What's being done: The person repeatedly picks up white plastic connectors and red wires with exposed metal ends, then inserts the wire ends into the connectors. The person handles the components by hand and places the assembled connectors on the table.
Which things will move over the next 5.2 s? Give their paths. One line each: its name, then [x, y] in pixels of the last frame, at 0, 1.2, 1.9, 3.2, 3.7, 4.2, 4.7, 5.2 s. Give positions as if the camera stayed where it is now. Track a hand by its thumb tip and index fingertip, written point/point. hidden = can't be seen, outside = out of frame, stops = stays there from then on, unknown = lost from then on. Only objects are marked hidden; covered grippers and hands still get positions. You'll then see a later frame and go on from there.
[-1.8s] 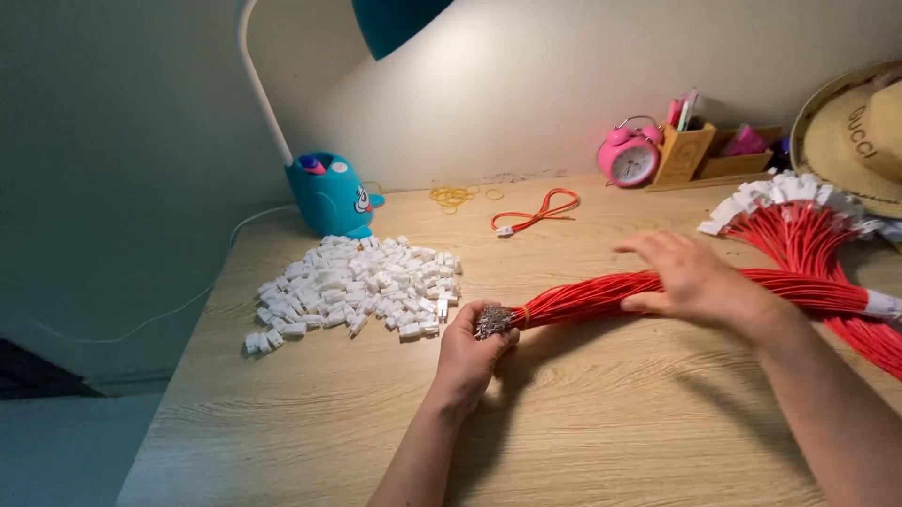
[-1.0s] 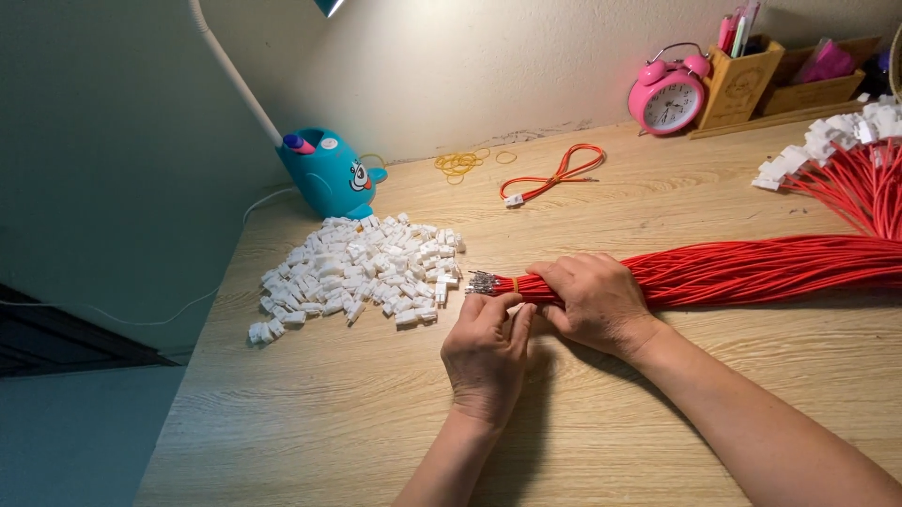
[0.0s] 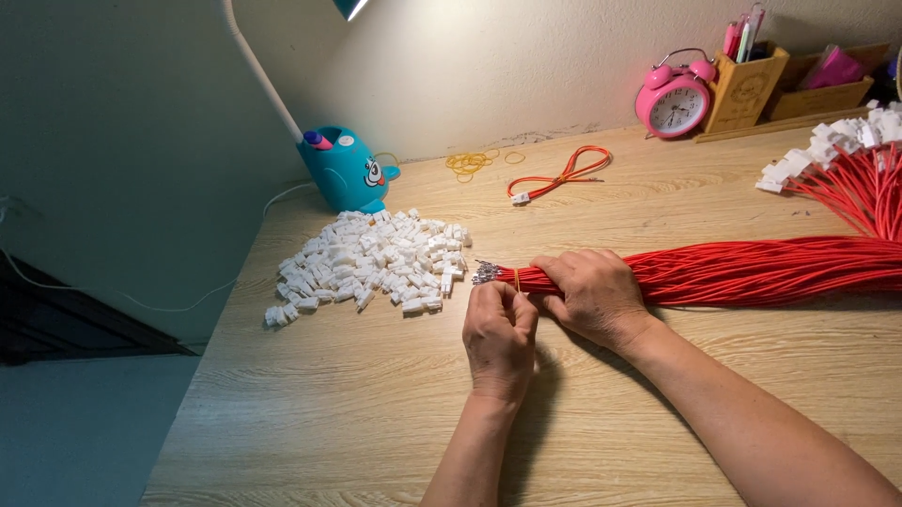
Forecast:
large bundle of red wires: [712, 273] [732, 272] [735, 272] [738, 272] [742, 270] [743, 271] [737, 273] [728, 268]
yellow rubber band: [516, 280] [507, 285] [536, 268] [529, 279] [557, 271] [502, 302] [477, 275] hidden
left hand: [519, 297]/[514, 301] [469, 290]/[463, 287] [528, 324]/[528, 329] [526, 306]/[520, 291] [547, 319]/[547, 318] [473, 282]/[474, 282] [462, 258]/[462, 256] [463, 150]/[439, 109]
right hand: [540, 296]/[538, 263] [538, 280]/[543, 256] [540, 266]/[554, 249] [549, 270]/[553, 254] [555, 258]/[565, 243] [565, 282]/[567, 263] [555, 298]/[563, 274] [573, 281]/[546, 267]

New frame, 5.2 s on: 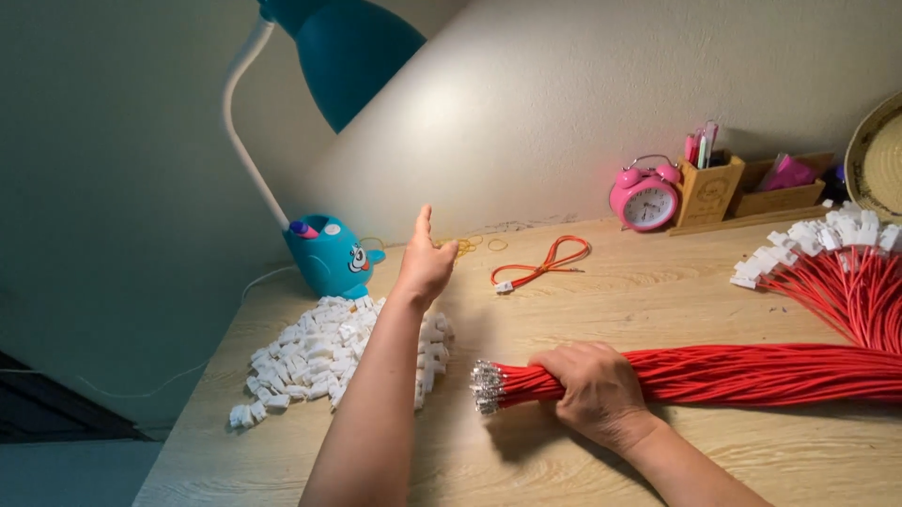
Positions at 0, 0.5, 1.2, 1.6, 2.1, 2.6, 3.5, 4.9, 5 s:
large bundle of red wires: [719, 375] [765, 404] [704, 467] [674, 458] [670, 461] [672, 464] outside [637, 485] [637, 485]
small bunch of red wires: hidden hidden hidden [523, 397] [523, 401] [533, 392] [556, 368] [544, 383] [548, 377]
left hand: [449, 246]/[426, 206] [468, 432]/[433, 362] [514, 457]/[497, 385] [496, 425]/[497, 390] [489, 419]/[490, 393] [498, 423]/[493, 391] outside [473, 359]/[474, 348] [437, 340]/[443, 331]
right hand: [563, 382]/[535, 367] [537, 378]/[534, 352] [509, 431]/[492, 409] [505, 391]/[490, 388] [504, 396]/[519, 414] [501, 408]/[484, 398] [511, 341]/[528, 351] [493, 372]/[511, 375] [502, 363]/[518, 371]

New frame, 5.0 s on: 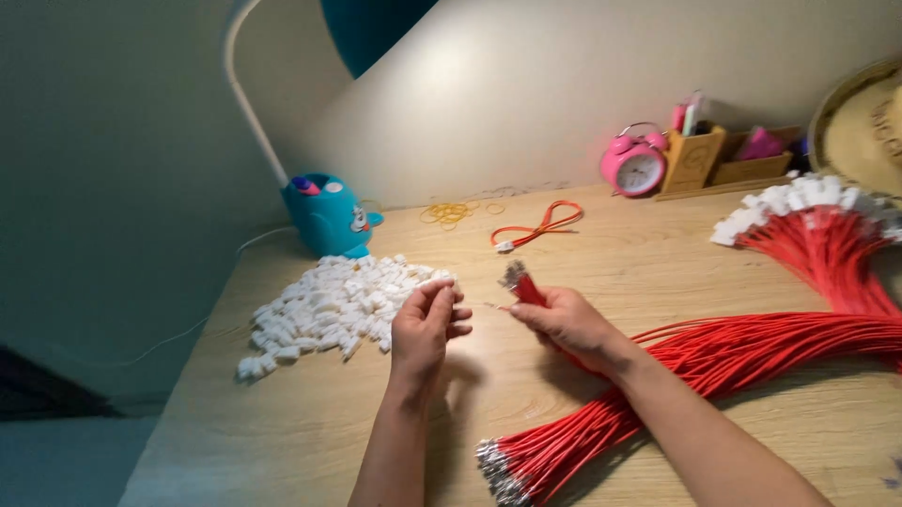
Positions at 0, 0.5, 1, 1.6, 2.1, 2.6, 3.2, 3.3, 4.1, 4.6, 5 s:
white plastic connector: hidden hidden hidden [480, 304] [481, 306] [485, 307] [493, 311] [493, 312] [503, 292] [504, 296] [501, 299]
left hand: [447, 289]/[452, 282] [448, 309]/[450, 286] [450, 307]/[454, 305] [471, 309]/[474, 295] [470, 310]/[476, 296] [475, 310]/[480, 296] [487, 312]/[486, 300] [488, 311]/[486, 300] [428, 288]/[432, 279] [447, 326]/[444, 313] [453, 321]/[446, 316]
right hand: [509, 310]/[524, 317] [513, 300]/[526, 310] [514, 298]/[525, 307] [511, 297]/[533, 305] [515, 303]/[527, 306] [512, 304]/[529, 307] [506, 310]/[527, 316] [508, 312]/[529, 318] [516, 291]/[527, 297] stops

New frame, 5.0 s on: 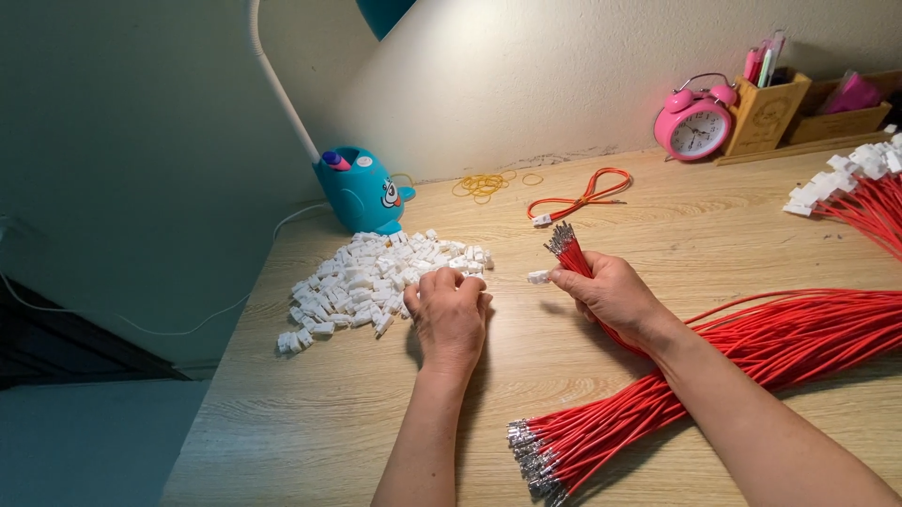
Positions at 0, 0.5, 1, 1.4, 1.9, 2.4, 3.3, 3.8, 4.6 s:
small bunch of red wires: [591, 284] [582, 296] [579, 301] [593, 287] [589, 289] [584, 292] [592, 286] stops
left hand: [486, 299]/[480, 293] [516, 275]/[530, 266] [536, 277]/[539, 274] [527, 274]/[533, 277] [521, 272]/[523, 278] [523, 273]/[520, 270] [502, 277]/[499, 263] [499, 270]/[506, 261] [502, 277]/[516, 261]
right hand: [551, 274]/[558, 274] [532, 288]/[542, 287] [520, 302]/[524, 291] [553, 271]/[560, 275] [540, 296]/[550, 282] [526, 297]/[535, 293] [550, 276]/[572, 286] [554, 276]/[575, 284] [544, 281]/[559, 288]

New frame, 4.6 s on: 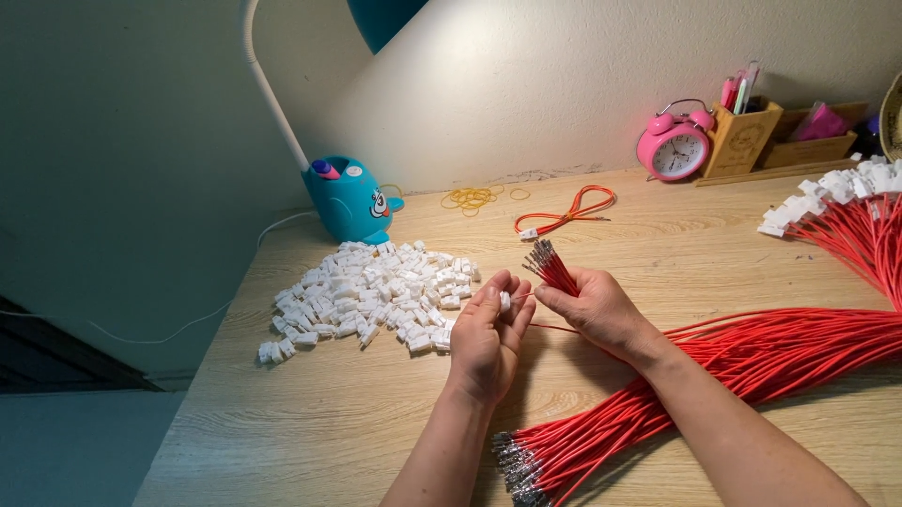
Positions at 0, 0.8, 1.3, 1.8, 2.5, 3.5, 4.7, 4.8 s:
small bunch of red wires: [576, 301] [583, 296] [582, 296] [582, 298] [587, 293] [593, 286] [579, 304] [581, 302]
white plastic connector: [505, 300] [500, 288] [504, 290] [510, 291] [520, 279] [536, 263] hidden hidden
left hand: [491, 289]/[504, 274] [489, 286]/[486, 279] [494, 287]/[490, 279] [506, 290]/[499, 279] [520, 275]/[514, 265] [457, 301]/[459, 292] [539, 278]/[539, 275] [539, 280]/[537, 280]
right hand: [532, 294]/[546, 301] [538, 287]/[553, 291] [539, 289]/[550, 291] [537, 294]/[546, 293] [546, 284]/[554, 283] [553, 272]/[563, 272] [539, 292]/[555, 304] [540, 288]/[556, 298]

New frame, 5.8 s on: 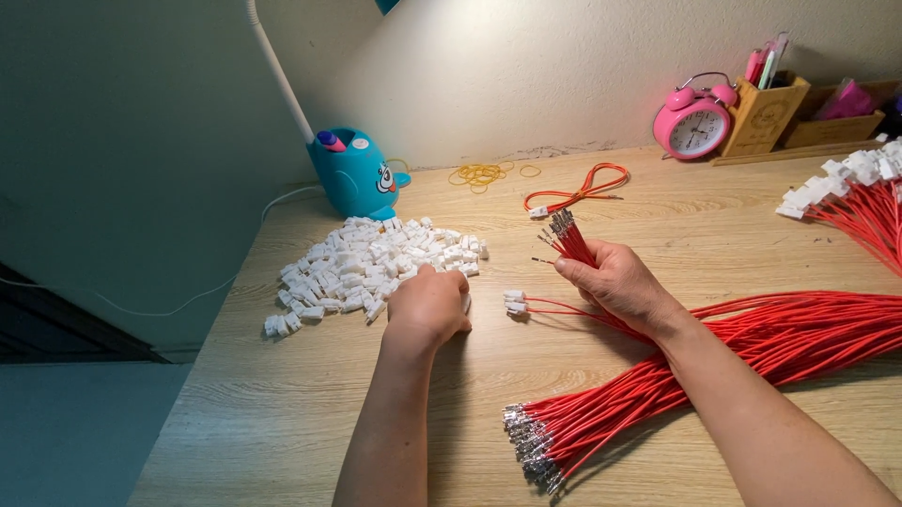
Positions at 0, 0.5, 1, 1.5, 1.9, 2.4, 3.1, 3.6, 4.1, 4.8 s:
white plastic connector: hidden hidden [514, 265] [519, 265] [525, 266] [534, 271] [537, 265] [541, 267] [538, 274] [527, 299]
left hand: [467, 323]/[464, 291] [474, 298]/[476, 282] [518, 271]/[528, 256] [508, 261]/[521, 255] [513, 261]/[528, 254] [524, 267]/[537, 258] [527, 262]/[537, 253] [532, 264]/[540, 254] [532, 266]/[535, 260] [528, 256]/[532, 252]

